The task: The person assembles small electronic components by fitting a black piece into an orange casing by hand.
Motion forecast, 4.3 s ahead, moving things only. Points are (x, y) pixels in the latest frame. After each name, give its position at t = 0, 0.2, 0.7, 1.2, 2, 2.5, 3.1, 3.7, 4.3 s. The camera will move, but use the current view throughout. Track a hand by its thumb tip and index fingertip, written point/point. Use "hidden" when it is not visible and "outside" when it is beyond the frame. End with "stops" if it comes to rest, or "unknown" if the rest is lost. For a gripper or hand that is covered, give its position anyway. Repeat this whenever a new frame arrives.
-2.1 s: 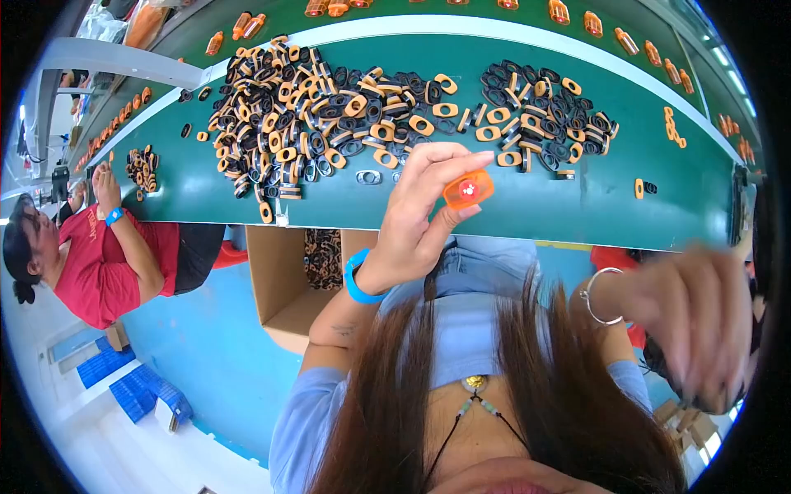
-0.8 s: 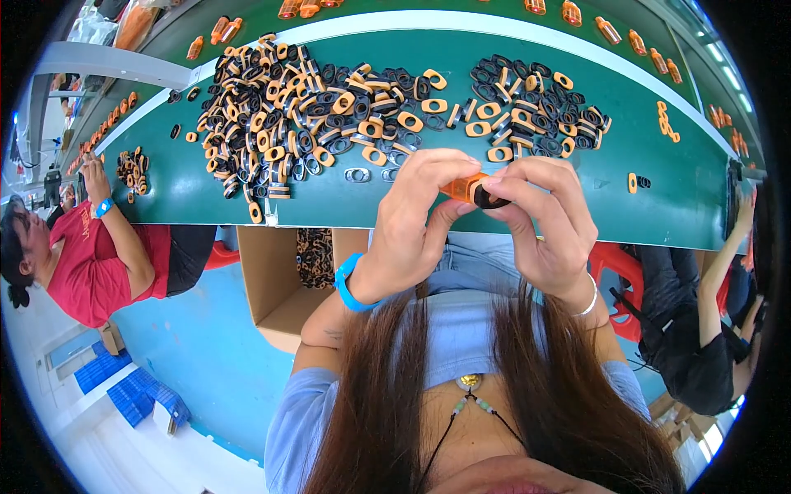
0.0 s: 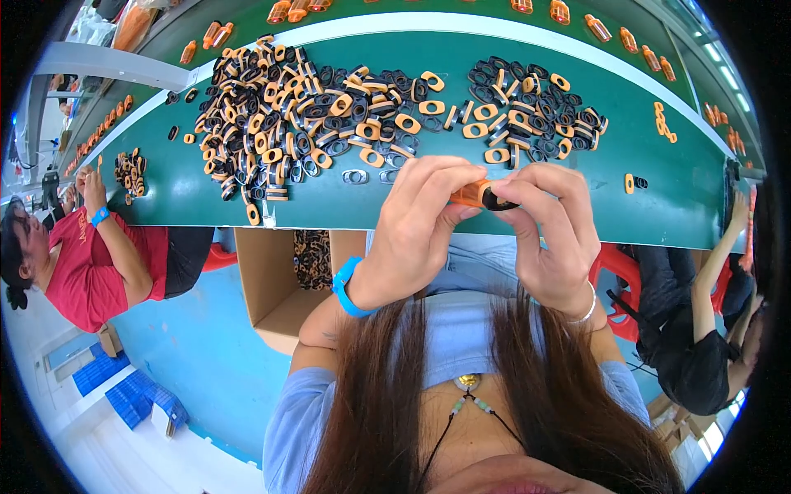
translucent orange casing: (468, 194) (468, 195) (478, 211) (484, 243) (492, 261) (479, 206) (475, 220) (467, 222) (460, 236)
black and orange oval cap: (497, 198) (497, 201) (510, 224) (539, 249) (539, 261) (508, 207) (500, 183) (498, 197) (502, 215)
left hand: (461, 206)/(478, 173) (460, 207)/(480, 174) (458, 218)/(487, 187) (472, 250)/(496, 229) (485, 259)/(502, 248) (464, 219)/(481, 187) (457, 176)/(483, 174) (454, 176)/(486, 195) (449, 178)/(473, 231)
right hand: (504, 212)/(506, 186) (503, 215)/(505, 188) (517, 234)/(509, 214) (522, 261)/(520, 266) (516, 275)/(524, 278) (507, 220)/(504, 193) (517, 195)/(495, 179) (516, 207)/(492, 188) (517, 220)/(488, 197)

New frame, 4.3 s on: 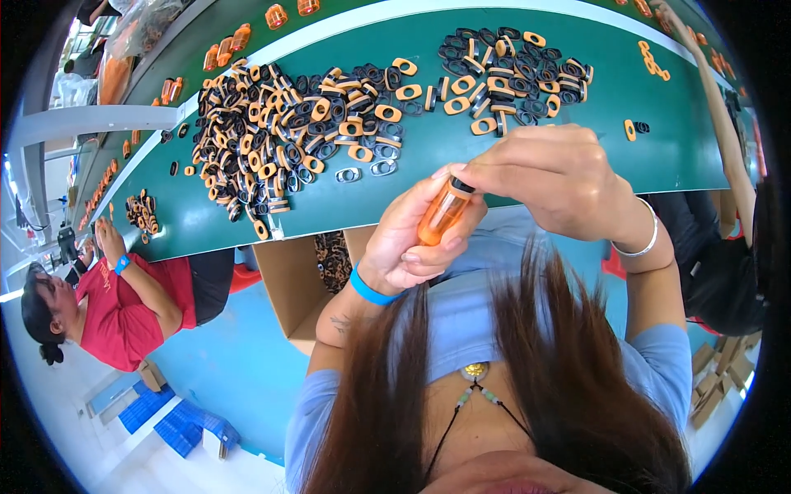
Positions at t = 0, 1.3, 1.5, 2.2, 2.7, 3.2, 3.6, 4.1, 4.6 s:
translucent orange casing: (442, 215) hidden hidden hidden outside stops
black and orange oval cap: (461, 184) hidden hidden hidden outside stops
translucent orange casing: hidden hidden (233, 29) (233, 29) (233, 29) (252, 20) (295, 109) (378, 149) (381, 158)
left hand: (430, 159)/(464, 208) (513, 259)/(495, 226) (516, 294)/(509, 262) (454, 131)/(439, 123) outside (261, 21)/(249, 13) (263, 117)/(310, 92) (363, 164)/(376, 136) (371, 165)/(385, 149)
right hand: (506, 188)/(467, 169) (457, 154)/(415, 147) (474, 217)/(430, 188) (462, 96)/(445, 50) (488, 114)/(478, 99) (469, 47)/(457, 38) (423, 51)/(409, 41) (453, 169)/(446, 146) (550, 138)/(550, 118)

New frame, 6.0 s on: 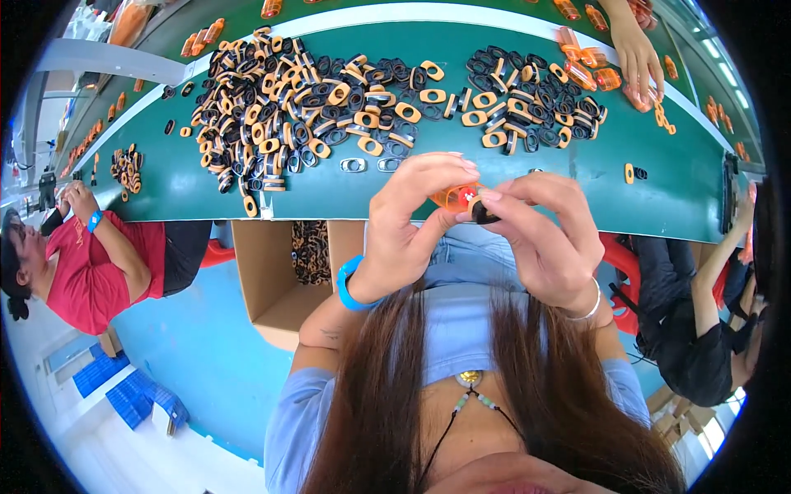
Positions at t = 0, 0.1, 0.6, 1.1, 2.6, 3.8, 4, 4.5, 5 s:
translucent orange casing: (455, 196) (451, 199) (460, 199) (479, 213) (466, 237) (471, 232) (486, 249) (494, 254) (428, 159)
black and orange oval cap: (483, 211) (474, 211) (482, 205) (498, 217) (488, 205) (504, 232) (508, 248) (471, 185) (431, 129)
left hand: (467, 210)/(469, 176) (465, 209)/(472, 178) (460, 206)/(477, 174) (460, 207)/(478, 180) (474, 189)/(496, 206) (500, 252)/(492, 210) (505, 274)/(500, 232) (503, 274)/(498, 236) (405, 132)/(425, 124)
right hand: (497, 225)/(493, 195) (493, 223)/(484, 195) (492, 219)/(491, 192) (508, 220)/(509, 205) (521, 233)/(510, 198) (517, 177)/(482, 161) (474, 162)/(420, 172) (472, 172)/(431, 177) (517, 91)/(485, 86)

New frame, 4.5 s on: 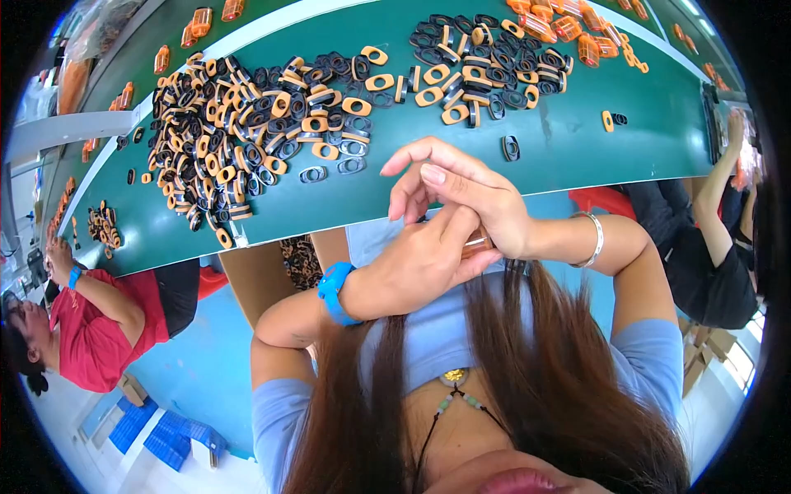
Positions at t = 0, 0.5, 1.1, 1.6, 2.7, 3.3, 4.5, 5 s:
translucent orange casing: (476, 240) (364, 147) (268, 32) (135, 76) stops
black and orange oval cap: (422, 171) (347, 108) outside (129, 66) stops
translucent orange casing: hidden outside outside outside outside (277, 175) (425, 180) (447, 194)
black and orange oval cap: hidden hidden hidden hidden (417, 135) (435, 148) (446, 186) (468, 193)
left hand: (490, 259)/(477, 221) (351, 134)/(372, 119) (251, 28)/(288, 1) outside outside (271, 209)/(266, 148) (437, 191)/(451, 148) (449, 205)/(459, 162)
right hand: (431, 164)/(390, 176) (466, 60)/(430, 62) (490, 62)/(475, 61) (486, 65)/(472, 64) (431, 138)/(415, 122) (443, 158)/(431, 132) (461, 200)/(452, 171) (480, 206)/(474, 177)

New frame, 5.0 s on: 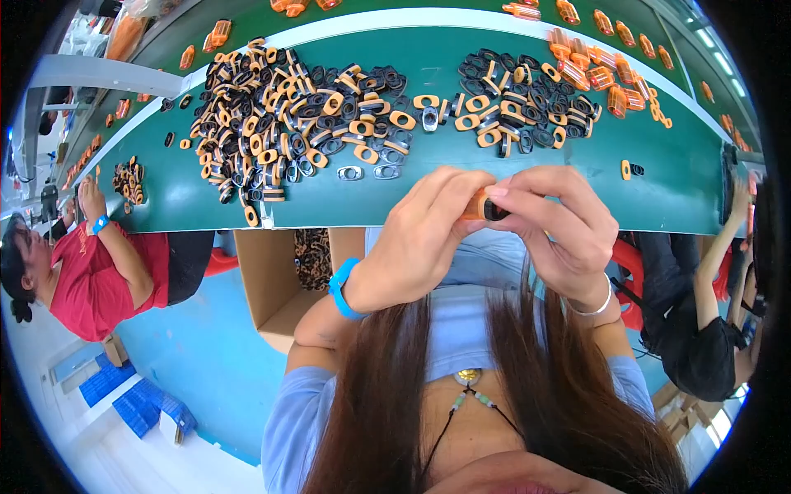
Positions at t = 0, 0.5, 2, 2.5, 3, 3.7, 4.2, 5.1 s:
translucent orange casing: (475, 206) (487, 229) (480, 235) (479, 215) (482, 221) (493, 258) (494, 260) (473, 114)
black and orange oval cap: (493, 207) (502, 234) (493, 202) (492, 183) (493, 198) (510, 261) (512, 262) (492, 94)
left hand: (474, 219)/(489, 181) (473, 238)/(487, 206) (471, 190)/(506, 202) (460, 170)/(499, 197) (458, 174)/(501, 194) (514, 285)/(508, 277) (516, 287)/(512, 276) (464, 163)/(424, 88)
right hand: (502, 222)/(501, 193) (506, 240)/(513, 221) (528, 213)/(511, 199) (519, 188)/(503, 173) (523, 199)/(514, 191) (478, 186)/(452, 184) (468, 191)/(443, 192) (500, 110)/(492, 76)

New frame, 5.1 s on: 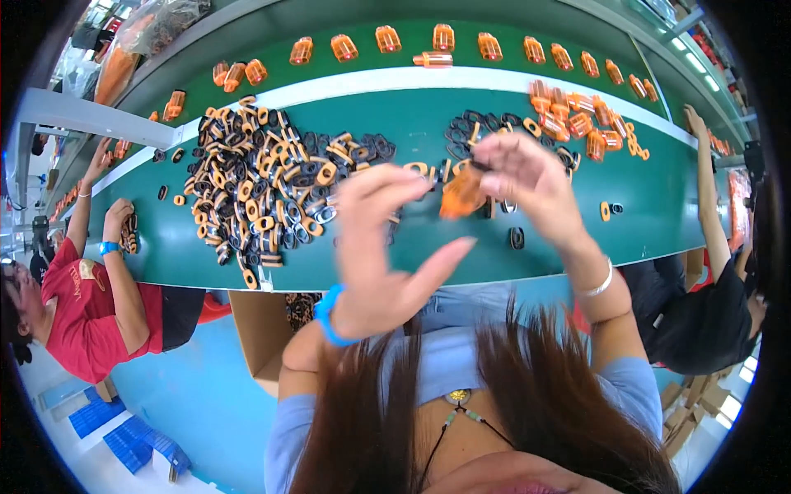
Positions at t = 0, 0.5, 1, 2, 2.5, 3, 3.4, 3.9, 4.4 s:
translucent orange casing: (462, 194) (367, 35) hidden hidden hidden hidden hidden hidden hidden
black and orange oval cap: (480, 167) (364, 17) hidden hidden hidden hidden hidden hidden hidden
translucent orange casing: (388, 40) (388, 40) (280, 42) (398, 262) (436, 261) (390, 259) (397, 263) (412, 269) (442, 276)
black and orange oval cap: hidden hidden hidden (432, 199) (484, 245) (458, 248) (463, 247) (466, 246) (494, 267)
right hand: (487, 184)/(479, 148) (360, 20)/(360, 17) (321, 61)/(323, 39) (444, 216)/(424, 171) (491, 259)/(492, 227) (468, 256)/(459, 247) (478, 260)/(462, 250) (472, 253)/(468, 237) (499, 276)/(494, 250)

